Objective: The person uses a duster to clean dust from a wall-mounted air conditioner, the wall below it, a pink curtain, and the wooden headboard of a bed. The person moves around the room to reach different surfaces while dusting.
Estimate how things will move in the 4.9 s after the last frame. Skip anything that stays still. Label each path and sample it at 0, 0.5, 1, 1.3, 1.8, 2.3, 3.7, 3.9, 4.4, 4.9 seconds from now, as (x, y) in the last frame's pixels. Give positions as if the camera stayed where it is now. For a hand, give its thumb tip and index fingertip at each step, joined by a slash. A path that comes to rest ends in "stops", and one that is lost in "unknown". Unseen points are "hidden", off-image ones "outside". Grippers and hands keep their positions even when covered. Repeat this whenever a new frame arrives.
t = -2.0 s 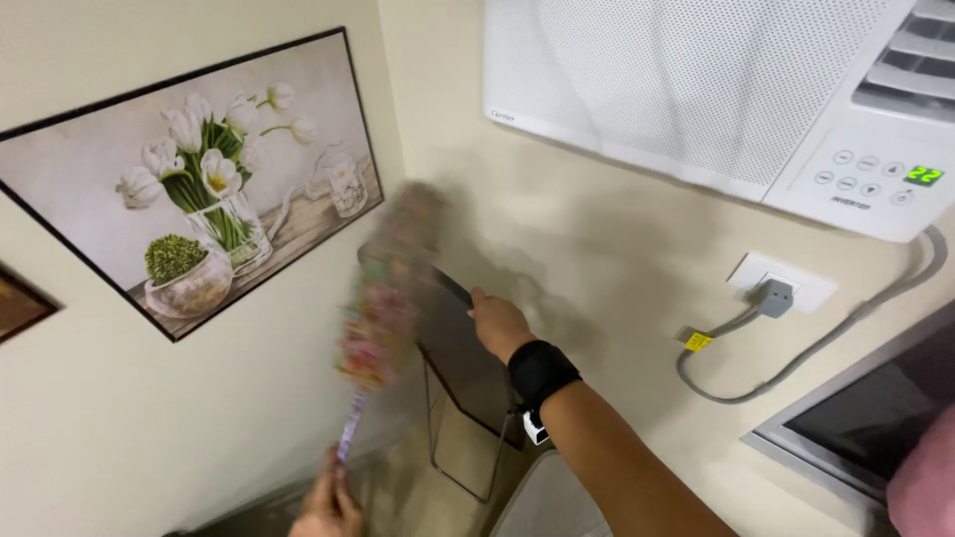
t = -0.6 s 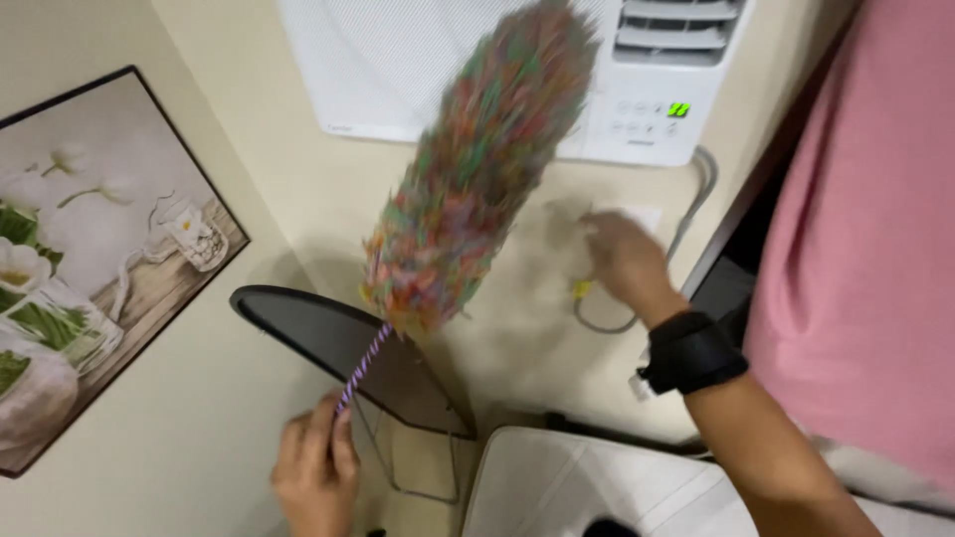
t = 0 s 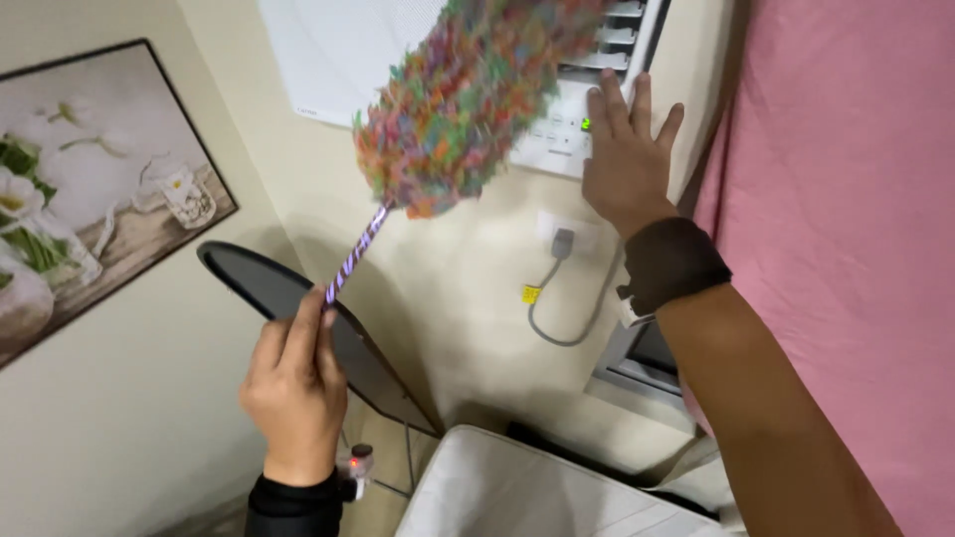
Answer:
multicolored fluffy duster with purple handle: (455, 112) (537, 97) (552, 108) (542, 116) (524, 111) (476, 112) (656, 139) (663, 101) (647, 111) (662, 89)
pink curtain: (851, 239) (851, 239) (851, 239) (851, 239) (851, 239) (851, 239) outside outside outside outside
left hand: (325, 314)/(318, 291) (425, 300)/(422, 284) (455, 314)/(452, 301) (457, 325)/(450, 306) (435, 313)/(433, 301) (416, 319)/(412, 307) (631, 320)/(626, 315) (641, 269)/(628, 264) (624, 277)/(615, 269) (643, 261)/(633, 250)
right hand: (593, 159)/(597, 92) (610, 154)/(603, 78) (598, 163)/(602, 84) (608, 171)/(604, 84) (597, 177)/(607, 92) (597, 174)/(607, 89) (741, 205)/(765, 138) (775, 207)/(799, 137) (738, 238)/(747, 175) (743, 237)/(771, 169)

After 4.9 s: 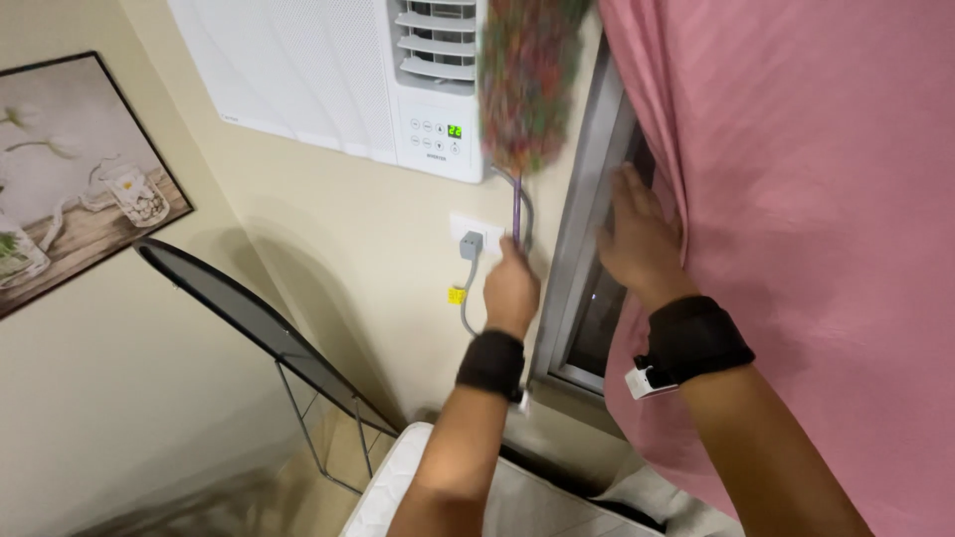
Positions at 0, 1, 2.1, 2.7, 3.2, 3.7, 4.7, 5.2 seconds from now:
multicolored fluffy duster with purple handle: (527, 95) (456, 73) outside outside outside outside outside outside
pink curtain: (818, 239) (787, 207) (626, 77) stops
left hand: (521, 256)/(514, 245) (410, 263)/(398, 240) outside outside outside outside outside unknown
right hand: (596, 233)/(618, 169) (548, 208)/(554, 139) outside outside (395, 2)/outside (355, 9)/outside (262, 54)/outside (277, 76)/(256, 13)

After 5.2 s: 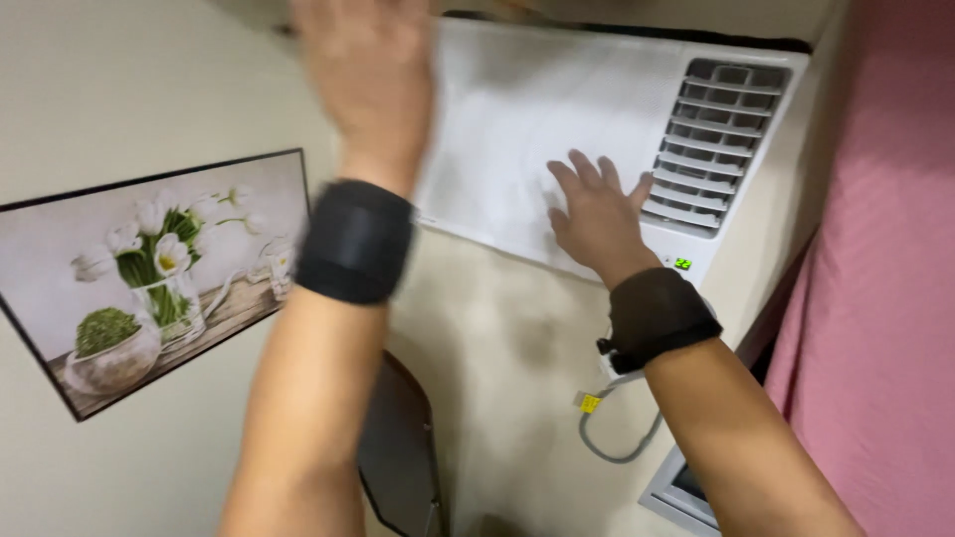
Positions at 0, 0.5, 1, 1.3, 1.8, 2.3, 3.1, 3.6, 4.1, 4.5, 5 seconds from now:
multicolored fluffy duster with purple handle: (483, 15) (398, 24) (401, 56) (461, 61) (545, 68) (703, 81) (742, 128) (619, 233) (574, 246) (445, 159) (622, 98)
right hand: (557, 216)/(554, 166) (568, 206)/(568, 154) (512, 183)/(522, 119) (449, 178)/(469, 100) (489, 110)/(519, 88) (635, 112)/(694, 54) (669, 189)/(707, 130) (610, 353)/(591, 321) (584, 407)/(560, 365) (579, 346)/(561, 302) (563, 163)/(607, 81)

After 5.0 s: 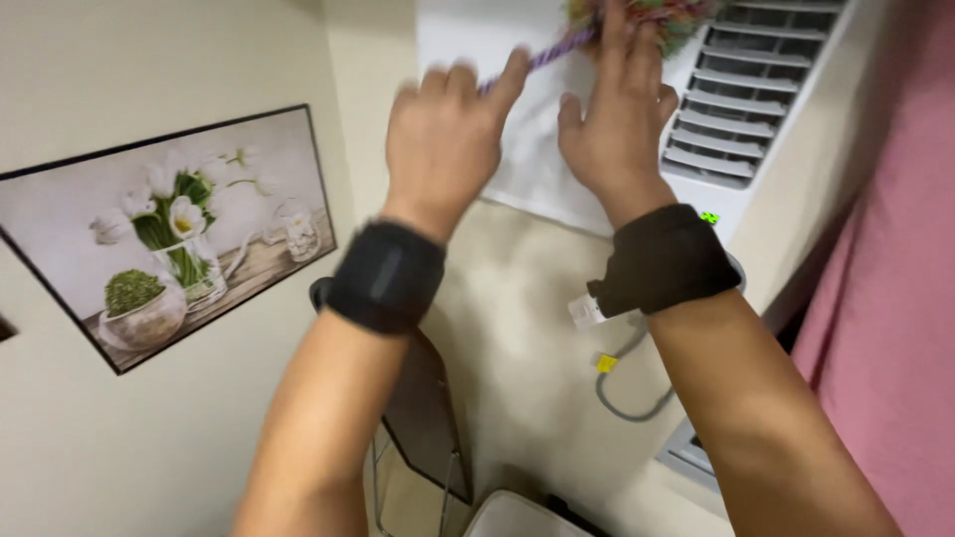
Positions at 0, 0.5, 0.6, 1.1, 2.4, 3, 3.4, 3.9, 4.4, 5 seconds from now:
multicolored fluffy duster with purple handle: (627, 21) outside (401, 2) (394, 124) (641, 334) (608, 329) (540, 310) (607, 326) (619, 339) (581, 318)
left hand: (471, 94)/(512, 41) outside/(338, 5) (323, 2)/(327, 18) (372, 231)/(366, 214) (537, 449)/(541, 417) (516, 446)/(519, 426) (487, 434)/(488, 422) (502, 448)/(512, 420) (525, 457)/(533, 424) (499, 442)/(503, 415)
right hand: (568, 106)/(616, 3) (519, 139)/(527, 36) (521, 153)/(523, 57) (485, 238)/(483, 175) (589, 399)/(602, 389) (624, 406)/(651, 378) (502, 431)/(520, 392) (539, 401)/(539, 391) (553, 412)/(554, 412) (509, 414)/(517, 406)

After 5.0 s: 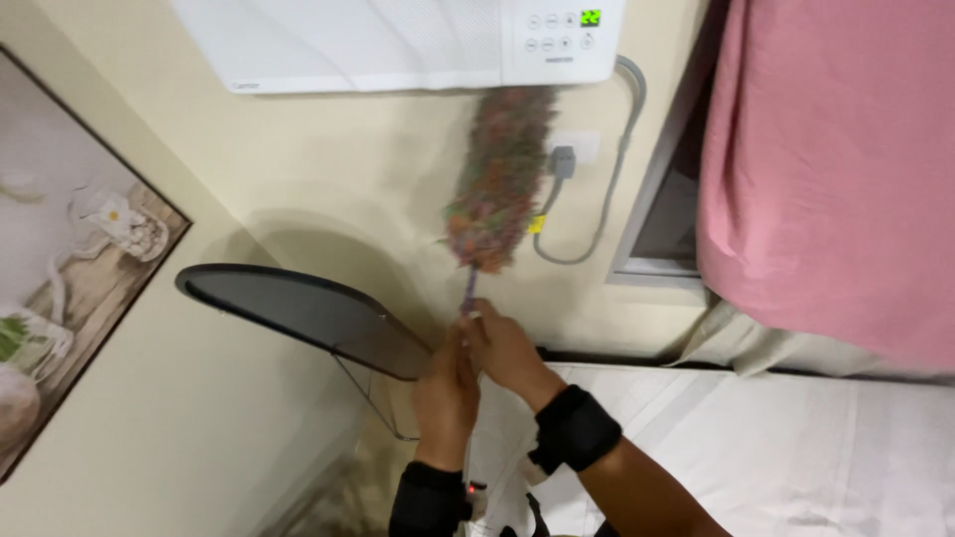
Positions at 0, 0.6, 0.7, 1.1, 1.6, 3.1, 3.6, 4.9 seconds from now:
multicolored fluffy duster with purple handle: (497, 191) (425, 205) (420, 214) (553, 207) (539, 189) (545, 298) (536, 278) (433, 113)
left hand: (464, 353)/(457, 326) (459, 365)/(442, 341) (447, 367)/(427, 343) (497, 352)/(496, 326) (493, 347)/(488, 325) (496, 381)/(494, 371) (479, 374)/(478, 364) (446, 321)/(431, 290)
right hand: (463, 322)/(468, 309) (440, 337)/(449, 328) (431, 348)/(436, 343) (504, 337)/(499, 328) (503, 332)/(500, 305) (559, 359)/(562, 313) (556, 361)/(554, 321) (493, 324)/(490, 303)

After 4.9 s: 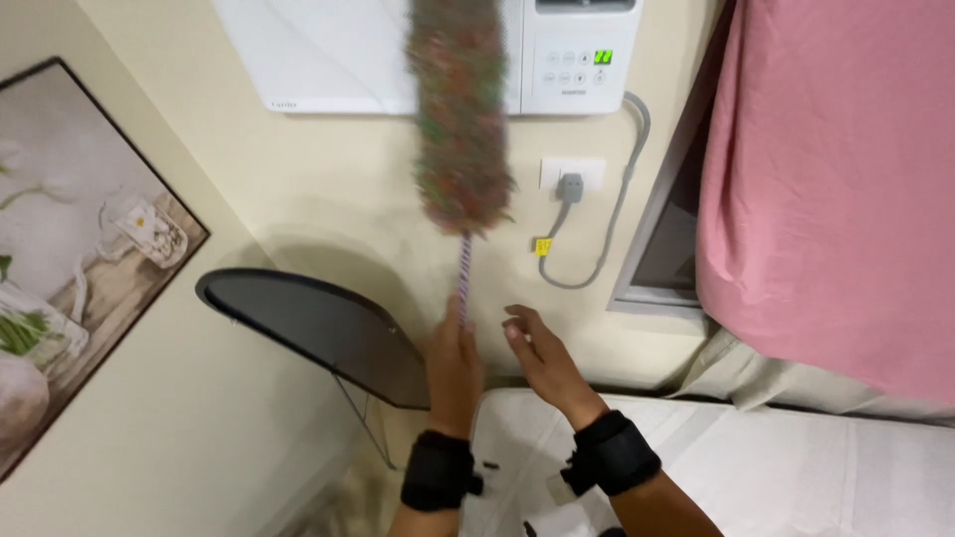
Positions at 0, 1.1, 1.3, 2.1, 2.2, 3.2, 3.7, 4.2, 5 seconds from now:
multicolored fluffy duster with purple handle: (461, 134) (474, 91) (488, 94) (525, 94) (518, 97) (544, 53) (571, 52) (565, 62) (301, 35)
left hand: (463, 329)/(449, 299) (398, 346)/(385, 318) (417, 345)/(406, 320) (407, 303)/(398, 301) (396, 303)/(388, 311) (372, 252)/(349, 251) (377, 242)/(364, 236) (385, 233)/(359, 254) (261, 314)/(257, 331)
right hand: (508, 334)/(505, 314) (589, 105)/(604, 24) (587, 105)/(598, 29) (627, 83)/(609, 23) (632, 78)/(607, 26) (641, 75)/(613, 27) (640, 85)/(612, 37) (630, 81)/(615, 55) (627, 91)/(613, 89)

